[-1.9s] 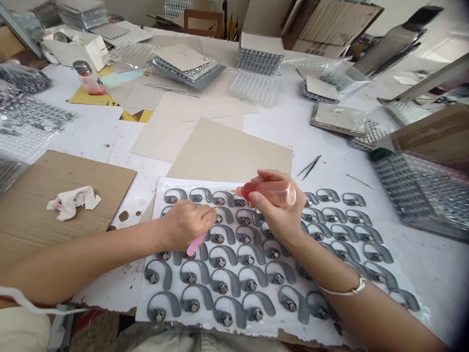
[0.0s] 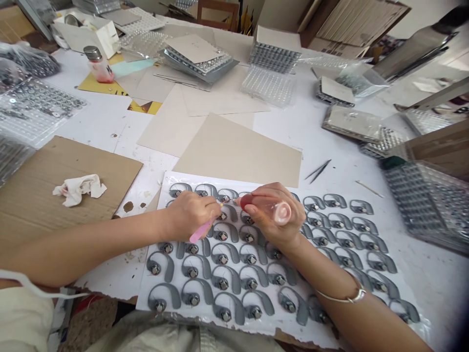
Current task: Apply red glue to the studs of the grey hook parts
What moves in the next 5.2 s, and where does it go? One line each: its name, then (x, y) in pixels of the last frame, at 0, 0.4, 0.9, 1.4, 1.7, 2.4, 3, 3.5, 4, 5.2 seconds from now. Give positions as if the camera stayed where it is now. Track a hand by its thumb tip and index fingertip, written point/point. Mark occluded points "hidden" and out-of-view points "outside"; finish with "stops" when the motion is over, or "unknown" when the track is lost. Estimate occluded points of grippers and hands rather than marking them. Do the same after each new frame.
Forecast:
red glue squeeze bottle: (262, 207) (262, 208) (262, 210) (260, 210) (258, 210) (259, 209) (417, 148) (403, 171) (300, 197) (285, 200)
pink-handled pick tool: (203, 229) (200, 212) (200, 204) (197, 195) (199, 195) (198, 194) (198, 211) (223, 220) (230, 240) (229, 246)
left hand: (214, 213)/(212, 216) (218, 207)/(219, 209) (218, 204)/(219, 207) (217, 200)/(215, 203) (217, 200)/(215, 202) (217, 200)/(215, 202) (219, 211)/(218, 213) (239, 214)/(245, 215) (243, 219)/(241, 221) (239, 220)/(238, 222)
right hand: (245, 202)/(252, 201) (243, 205)/(250, 200) (245, 205)/(251, 202) (243, 206)/(247, 204) (241, 207)/(245, 205) (244, 206)/(249, 202) (468, 116)/(409, 139) (458, 147)/(374, 166) (281, 193)/(284, 196) (263, 195)/(270, 197)

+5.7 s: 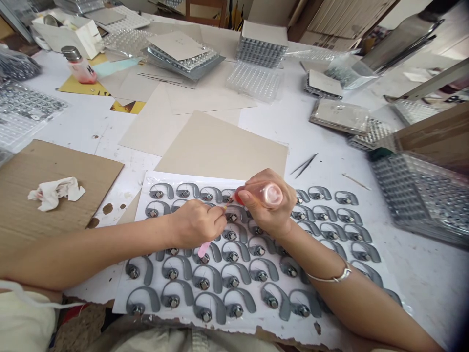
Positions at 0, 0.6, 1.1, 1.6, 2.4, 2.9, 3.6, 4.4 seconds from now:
red glue squeeze bottle: (259, 196) (262, 196) (269, 199) (266, 200) (264, 203) stops
pink-handled pick tool: (207, 243) (205, 242) (206, 241) (205, 240) (205, 227) (203, 209) (201, 202) (202, 202)
left hand: (218, 220)/(220, 218) (218, 217)/(217, 220) (218, 217)/(217, 220) (219, 216)/(219, 219) (214, 214)/(219, 214) (219, 207)/(221, 208) stops
right hand: (238, 190)/(245, 194) (240, 191)/(248, 195) (248, 192)/(255, 197) (245, 193)/(253, 196) (242, 196)/(253, 198) (242, 196)/(250, 199) (244, 196)/(249, 202) (248, 198)/(251, 202)

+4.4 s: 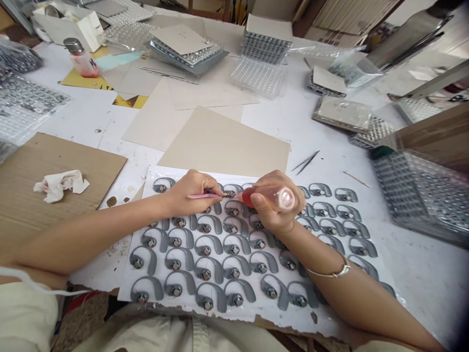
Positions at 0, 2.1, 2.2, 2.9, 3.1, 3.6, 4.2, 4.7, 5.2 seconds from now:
red glue squeeze bottle: (267, 198) (309, 178) (285, 183) (277, 201) (275, 202) (274, 203) (414, 168) (383, 243) (282, 226)
pink-handled pick tool: (204, 197) (203, 225) (203, 225) (203, 227) (202, 228) (203, 227) (207, 219) (210, 260) (207, 264)
left hand: (219, 199)/(222, 200) (219, 210)/(215, 212) unknown
right hand: (251, 192)/(253, 196) (300, 173)/(293, 173) (285, 179)/(280, 176) (267, 199)/(272, 192) (265, 199)/(271, 191) (263, 200)/(268, 195) (445, 148)/(393, 157) (388, 234)/(359, 226) (268, 216)/(276, 217)

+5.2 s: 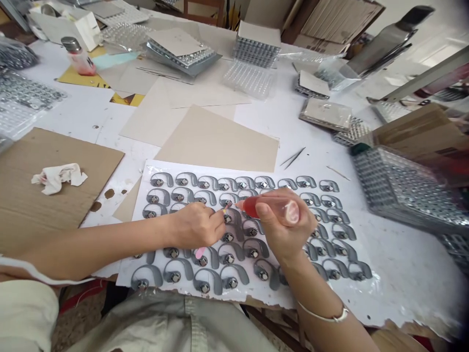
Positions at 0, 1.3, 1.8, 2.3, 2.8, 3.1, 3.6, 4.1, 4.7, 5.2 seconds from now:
red glue squeeze bottle: (269, 208) (260, 206) (259, 206) (261, 206) (263, 206) (264, 207) (268, 209) (266, 209) (265, 213) (265, 215)
pink-handled pick tool: (202, 248) (204, 250) (203, 249) (203, 250) (203, 247) (202, 246) (203, 244) (202, 244) (203, 239) (203, 221)
left hand: (219, 222)/(217, 223) (219, 223)/(216, 224) (218, 222)/(218, 223) (218, 222)/(217, 224) (218, 220)/(218, 223) (218, 220)/(216, 225) (215, 218)/(216, 224) (215, 219)/(216, 224) (215, 217)/(213, 221) (219, 211)/(222, 215)
right hand: (257, 201)/(264, 202) (248, 198)/(252, 203) (247, 198)/(252, 202) (250, 197)/(252, 201) (251, 197)/(257, 202) (253, 199)/(259, 203) (257, 201)/(260, 205) (255, 200)/(260, 204) (252, 203)/(262, 207) (252, 205)/(261, 209)

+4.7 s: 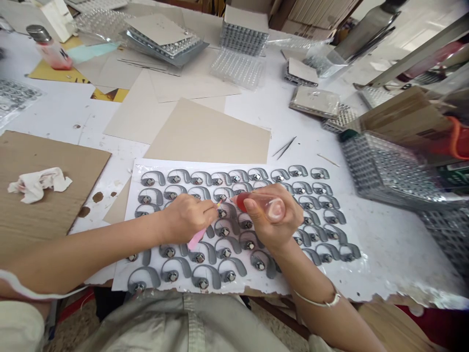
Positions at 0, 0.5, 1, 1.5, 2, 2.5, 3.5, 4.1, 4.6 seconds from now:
red glue squeeze bottle: (259, 205) (258, 207) (258, 208) (257, 208) (257, 208) (255, 208) (421, 236) (269, 226) (256, 222)
pink-handled pick tool: (199, 236) (198, 218) (195, 207) (194, 202) (195, 202) (195, 202) (199, 213) (195, 255) (195, 262)
left hand: (210, 213)/(208, 217) (213, 207)/(216, 210) (214, 205)/(214, 206) (212, 203)/(212, 204) (212, 203)/(211, 204) (212, 203)/(212, 204) (214, 211)/(216, 212) (208, 233)/(209, 234) (209, 237)/(207, 236)
right hand: (246, 197)/(255, 200) (246, 198)/(255, 202) (245, 199)/(253, 203) (244, 200)/(249, 203) (246, 202)/(250, 203) (244, 201)/(247, 203) outside/(375, 233) (257, 219)/(259, 221) (242, 216)/(248, 217)

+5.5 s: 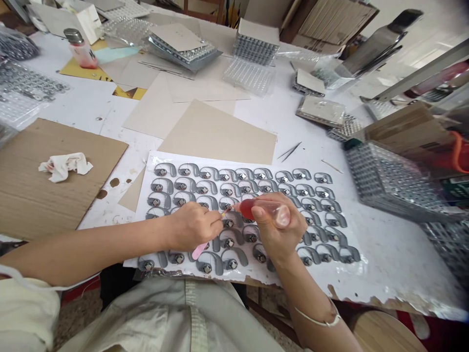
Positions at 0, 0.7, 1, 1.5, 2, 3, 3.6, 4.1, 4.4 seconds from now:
red glue squeeze bottle: (263, 211) (262, 212) (263, 212) (266, 212) (267, 212) (267, 216) (266, 219) (276, 225) (273, 224)
pink-handled pick tool: (202, 247) (202, 247) (202, 247) (202, 246) (201, 245) (201, 237) (201, 228) (200, 217) (200, 218)
left hand: (215, 225)/(213, 226) (214, 223)/(212, 226) (215, 223)/(212, 225) (215, 223)/(211, 226) (216, 224)/(210, 227) (215, 221)/(215, 222) (215, 218)/(219, 220) stops
right hand: (252, 204)/(257, 208) (251, 205)/(257, 208) (253, 204)/(257, 209) (256, 204)/(260, 210) (256, 203)/(260, 209) (255, 207)/(262, 211) (252, 211)/(261, 212) (275, 220)/(273, 220) (268, 218)/(266, 218)

